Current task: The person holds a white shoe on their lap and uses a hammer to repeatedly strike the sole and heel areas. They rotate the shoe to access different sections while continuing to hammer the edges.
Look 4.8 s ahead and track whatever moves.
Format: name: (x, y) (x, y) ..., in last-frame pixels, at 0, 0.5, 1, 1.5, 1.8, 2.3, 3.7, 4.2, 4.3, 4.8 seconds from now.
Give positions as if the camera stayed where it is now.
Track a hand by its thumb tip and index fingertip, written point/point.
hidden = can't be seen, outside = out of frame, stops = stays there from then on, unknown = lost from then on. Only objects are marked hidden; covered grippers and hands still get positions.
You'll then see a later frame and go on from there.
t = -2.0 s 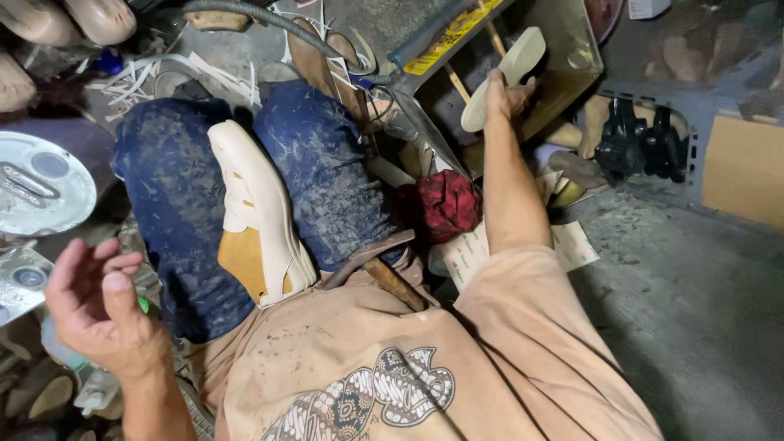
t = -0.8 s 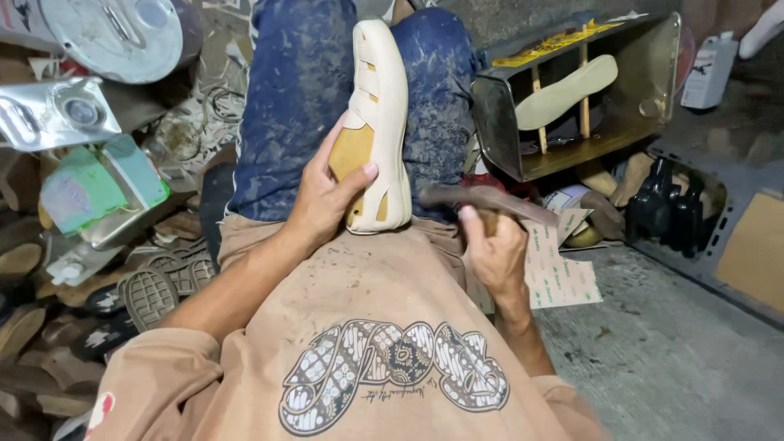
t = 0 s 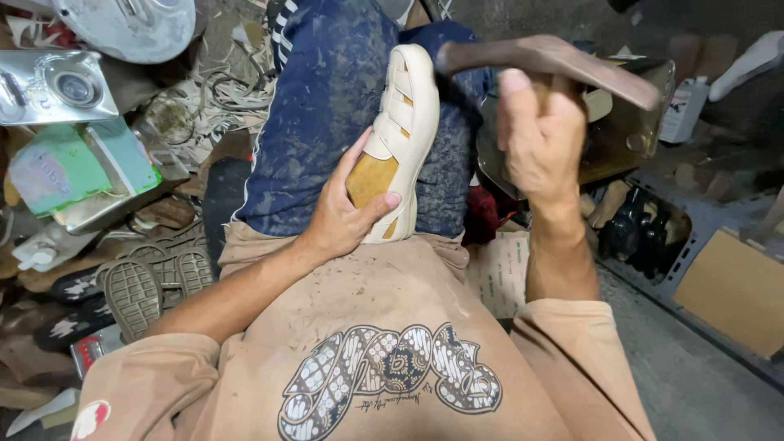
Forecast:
white shoe on a wooden last: (394, 145) (390, 144) (396, 115) (394, 111) (396, 101) (410, 101) (413, 124) (413, 112) (412, 111) (411, 106)
cobbler's hammer with wooden handle: (545, 61) (492, 171) (532, 122) (515, 165) (555, 196) (523, 223) (526, 210) (512, 184) (516, 168) (514, 158)
left hand: (395, 195)/(368, 130) (395, 186)/(364, 121) (384, 122)/(383, 103) (378, 114)/(376, 89) (380, 100)/(373, 78) (390, 79)/(385, 79) (401, 98)/(397, 91) (405, 101)/(402, 74) (405, 102)/(394, 70) (401, 106)/(391, 69)
right hand: (511, 80)/(502, 120) (470, 166)/(451, 185) (502, 132)/(478, 135) (491, 173)/(474, 178) (523, 203)/(509, 205) (486, 201)/(494, 169) (484, 194)/(483, 168) (456, 177)/(458, 158) (456, 172)/(455, 156) (456, 163)/(455, 145)

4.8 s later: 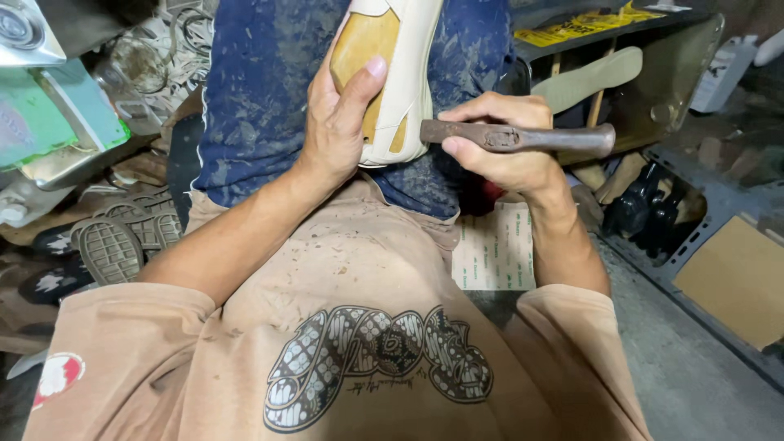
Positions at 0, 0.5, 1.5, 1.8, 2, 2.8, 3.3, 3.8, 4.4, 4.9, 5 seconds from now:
white shoe on a wooden last: (393, 66) (395, 76) (386, 128) (383, 122) (385, 119) (388, 115) (383, 114) (386, 112) (392, 117) stops
cobbler's hammer with wooden handle: (512, 137) (522, 96) (478, 185) (474, 202) (479, 181) (487, 175) (515, 168) (522, 139) (549, 101) (557, 89) (557, 85)
left hand: (378, 67)/(372, 15) (385, 68)/(381, 22) (393, 90)/(382, 22) (388, 88)/(375, 15) (391, 87)/(380, 15) (395, 89)/(381, 18) (404, 70)/(389, 8) (409, 68)/(400, 4) (412, 75)/(405, 12) stops
right hand: (446, 139)/(447, 116) (444, 109)/(441, 97) (418, 183)/(419, 166) (418, 183)/(427, 160) (418, 170)/(422, 153) (434, 150)/(449, 124) (461, 144)/(470, 113) (452, 124)/(457, 103) (466, 102)/(468, 79) (473, 87)/(472, 64) (473, 84)/(472, 58)

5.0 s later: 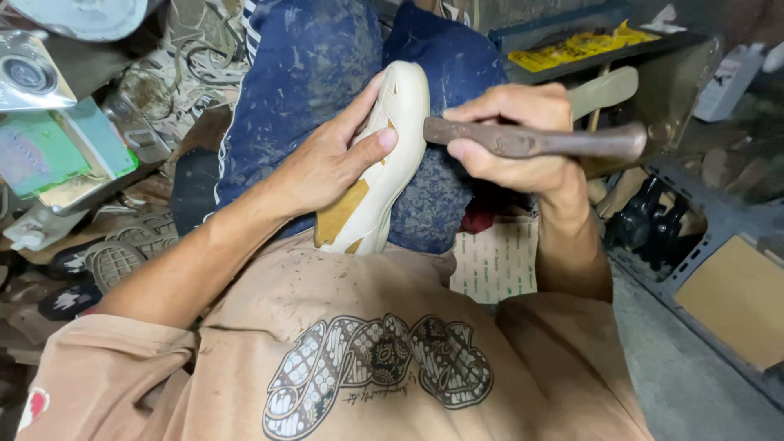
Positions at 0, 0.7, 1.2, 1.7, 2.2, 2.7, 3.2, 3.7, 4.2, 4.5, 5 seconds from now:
white shoe on a wooden last: (380, 162) (376, 160) (435, 127) (414, 105) (370, 102) (387, 112) (384, 137) (390, 116) (393, 124) (390, 128) (397, 127)
cobbler's hammer with wooden handle: (529, 140) (531, 115) (581, 192) (528, 216) (575, 223) (545, 226) (577, 191) (495, 250) (524, 224) (507, 237) (515, 216)
left hand: (394, 131)/(387, 66) (393, 134)/(391, 69) (426, 195)/(451, 62) (437, 151)/(451, 54) (426, 185)/(471, 85) (439, 182)/(476, 92) (366, 223)/(334, 163) (379, 73)/(360, 60) (393, 94)/(352, 64) (392, 93)/(342, 56) (398, 98)/(341, 53)
right hand: (449, 138)/(450, 112) (454, 112)/(454, 88) (551, 182)/(545, 143) (480, 182)/(501, 148) (516, 207)/(519, 170) (495, 204)/(505, 169) (561, 195)/(542, 159) (451, 232)/(462, 194) (455, 211)/(458, 187) (459, 224)/(466, 189) (454, 198)/(457, 180)

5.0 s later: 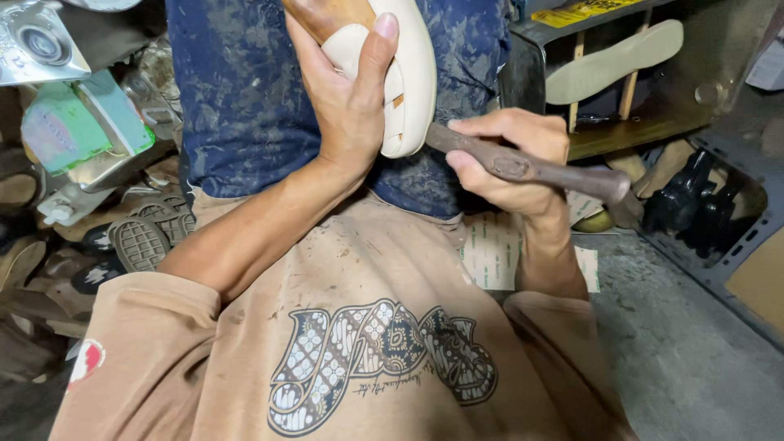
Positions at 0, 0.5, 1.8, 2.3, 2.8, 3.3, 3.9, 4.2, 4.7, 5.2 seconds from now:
white shoe on a wooden last: (382, 59) (377, 56) (367, 66) (363, 52) (367, 72) (374, 68) (374, 88) stops
cobbler's hammer with wooden handle: (522, 165) (514, 164) (503, 165) (513, 126) (507, 152) (527, 135) (491, 157) (495, 133) (507, 110) (506, 113)
left hand: (383, 26)/outside (380, 36)/outside (373, 48)/outside (373, 53)/(330, 0) (369, 79)/(344, 40) (361, 92)/(330, 32) (368, 20)/outside (372, 23)/outside (377, 31)/outside (366, 23)/outside
right hand: (453, 148)/(456, 128) (453, 151)/(461, 117) (446, 149)/(453, 116) (439, 126)/(440, 99) (443, 143)/(446, 109) (460, 145)/(452, 115) (428, 143)/(437, 112) (425, 128)/(428, 108) (432, 102)/(433, 88) (438, 96)/(450, 63)

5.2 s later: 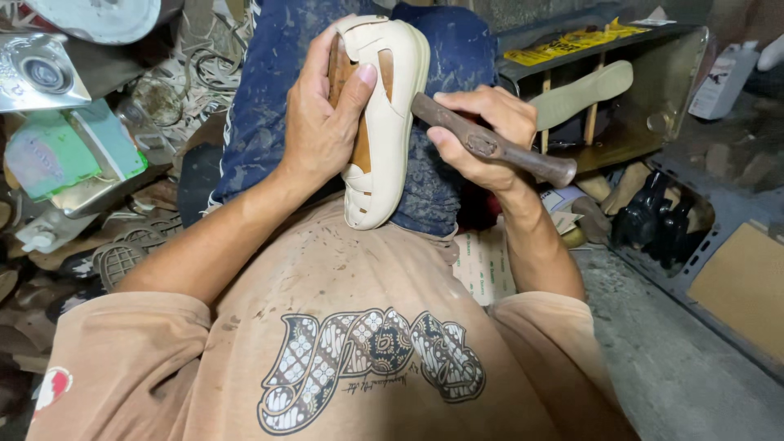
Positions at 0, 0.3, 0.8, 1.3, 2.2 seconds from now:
white shoe on a wooden last: (380, 120) (377, 119) (379, 112) (379, 117) (432, 88)
cobbler's hammer with wooden handle: (490, 142) (503, 116) (512, 98) (527, 48) (524, 178)
left hand: (369, 67)/(352, 22) (366, 70)/(348, 25) (377, 73)/(352, 25) (380, 75)/(362, 26) (433, 23)/(421, 47)
right hand: (432, 128)/(440, 99) (431, 113)/(435, 96) (437, 93)/(441, 78) (448, 70)/(449, 52) (475, 144)/(495, 111)

